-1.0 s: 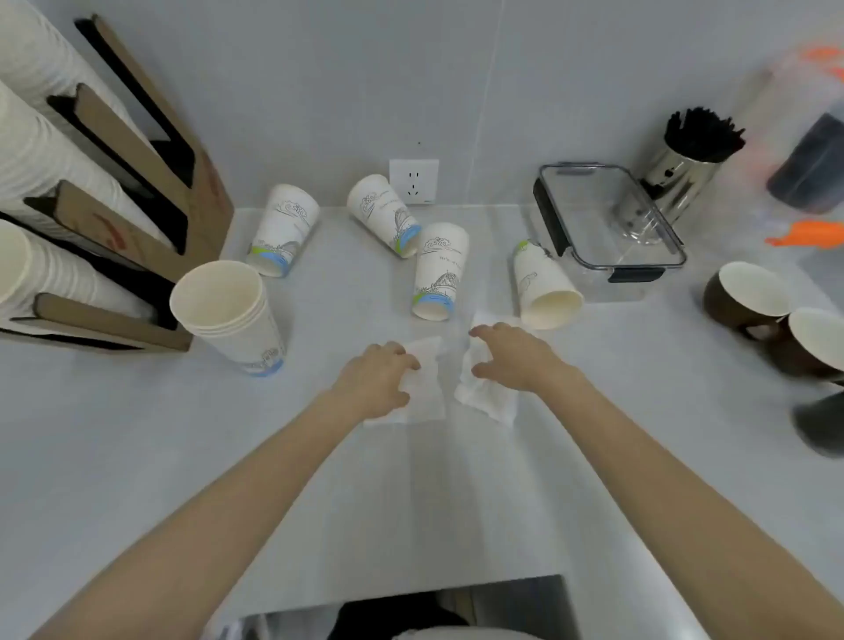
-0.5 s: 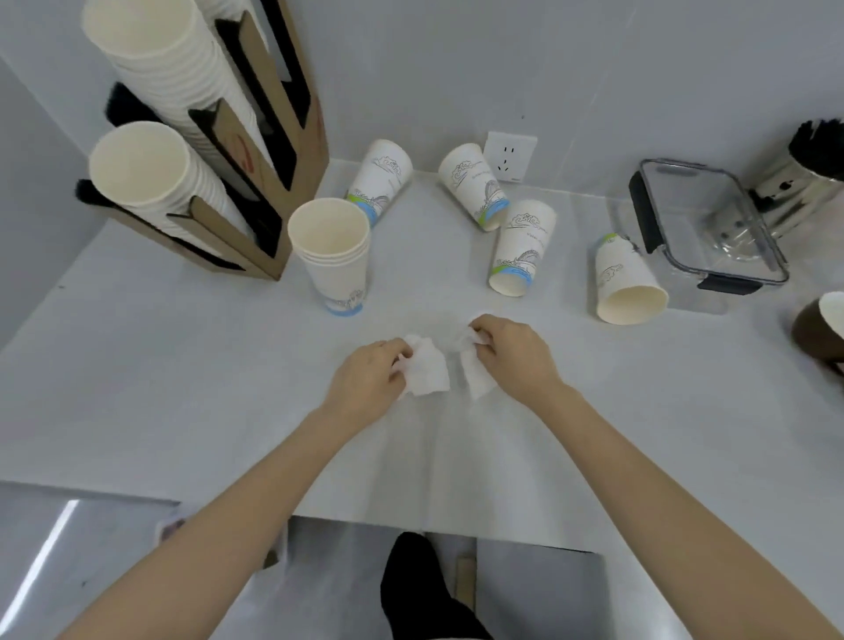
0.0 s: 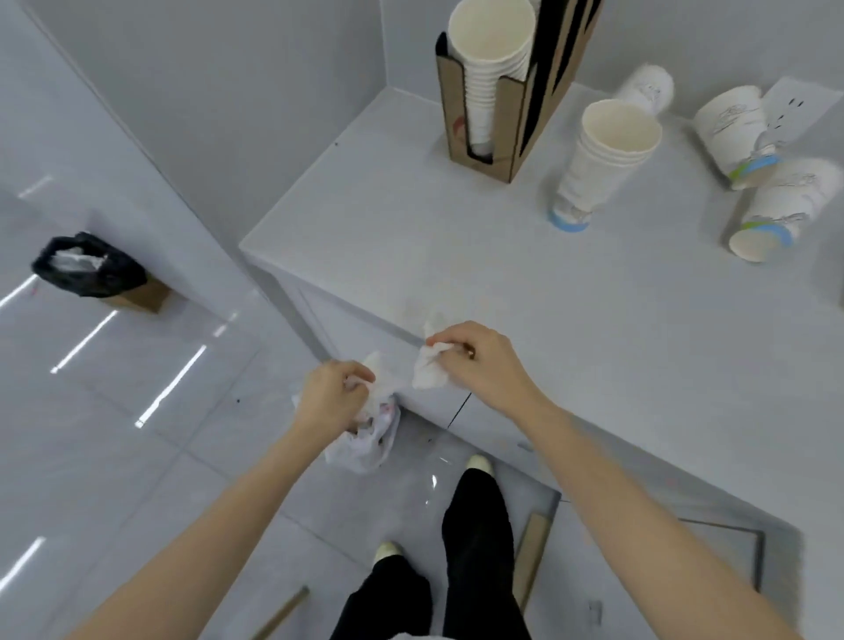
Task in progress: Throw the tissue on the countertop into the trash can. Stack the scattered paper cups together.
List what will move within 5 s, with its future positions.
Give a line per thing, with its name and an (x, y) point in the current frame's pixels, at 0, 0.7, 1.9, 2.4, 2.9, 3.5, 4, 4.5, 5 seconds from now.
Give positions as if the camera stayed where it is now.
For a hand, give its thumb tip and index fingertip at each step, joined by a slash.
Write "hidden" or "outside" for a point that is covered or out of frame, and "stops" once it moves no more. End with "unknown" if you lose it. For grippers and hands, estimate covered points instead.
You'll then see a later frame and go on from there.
white tissue: (378, 379) (329, 408) hidden hidden hidden hidden hidden hidden hidden
white tissue: (430, 366) (359, 407) hidden hidden hidden hidden hidden hidden hidden
short stack of paper cups: (601, 162) (601, 162) (601, 162) (603, 161) (597, 184) (588, 183) (577, 170) (583, 139) (584, 141)
white printed paper cup: (785, 210) (785, 210) (785, 210) (785, 210) (781, 206) (767, 34) hidden hidden hidden
white printed paper cup: (645, 90) (645, 90) (645, 90) (645, 90) (645, 90) (645, 90) (645, 90) (644, 84) (657, 46)
left hand: (352, 386)/(372, 381) (314, 419)/(321, 413) (478, 236)/(477, 198) (702, 108)/(687, 26) (657, 177)/(646, 98) (654, 168)/(615, 76) (635, 154)/(595, 68) (645, 111)/(614, 32) (638, 115)/(616, 44)
right hand: (447, 355)/(425, 345) (366, 410)/(365, 405) (477, 254)/(462, 234) (747, 102)/(737, 90) (761, 209)/(794, 232) (706, 79)/(749, 41) (681, 128)/(686, 97) (641, 86)/(652, 124) (647, 50)/(673, 60)

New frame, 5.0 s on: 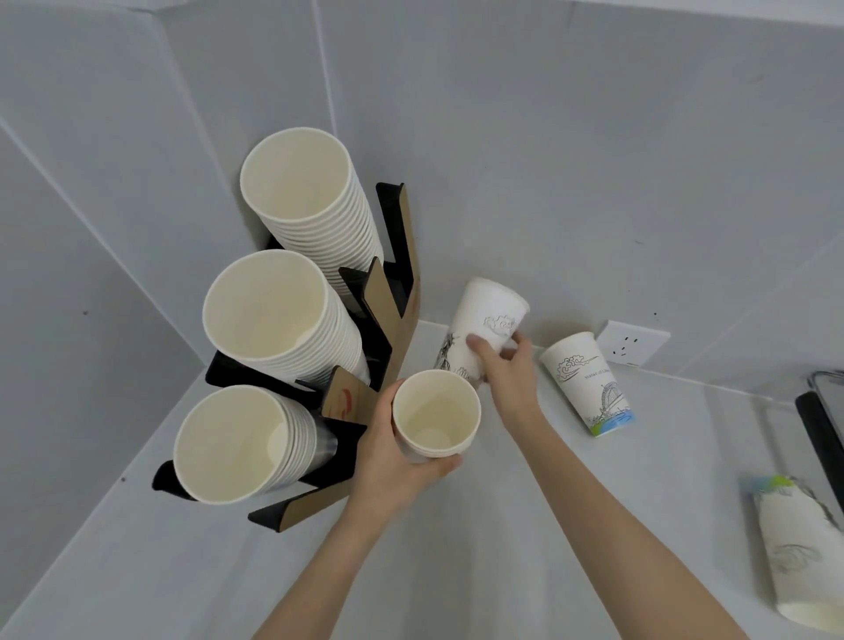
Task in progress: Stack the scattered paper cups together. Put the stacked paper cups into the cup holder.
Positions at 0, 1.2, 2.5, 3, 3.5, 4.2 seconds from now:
short stack of paper cups: (435, 418) (537, 378) (668, 485) (705, 520) (662, 532) (266, 477)
white printed paper cup: (800, 552) (800, 552) (790, 523) (784, 504) (679, 496) hidden
left hand: (465, 463)/(420, 384) (561, 419)/(516, 335) (697, 548)/(668, 450) (726, 587)/(705, 482) (689, 596)/(658, 487) (363, 585)/(106, 263)
right hand: (469, 341)/(502, 330) (565, 377)/(621, 353) (750, 533)/(836, 531) (815, 541)/outside (736, 528)/(732, 429) (404, 303)/(337, 224)

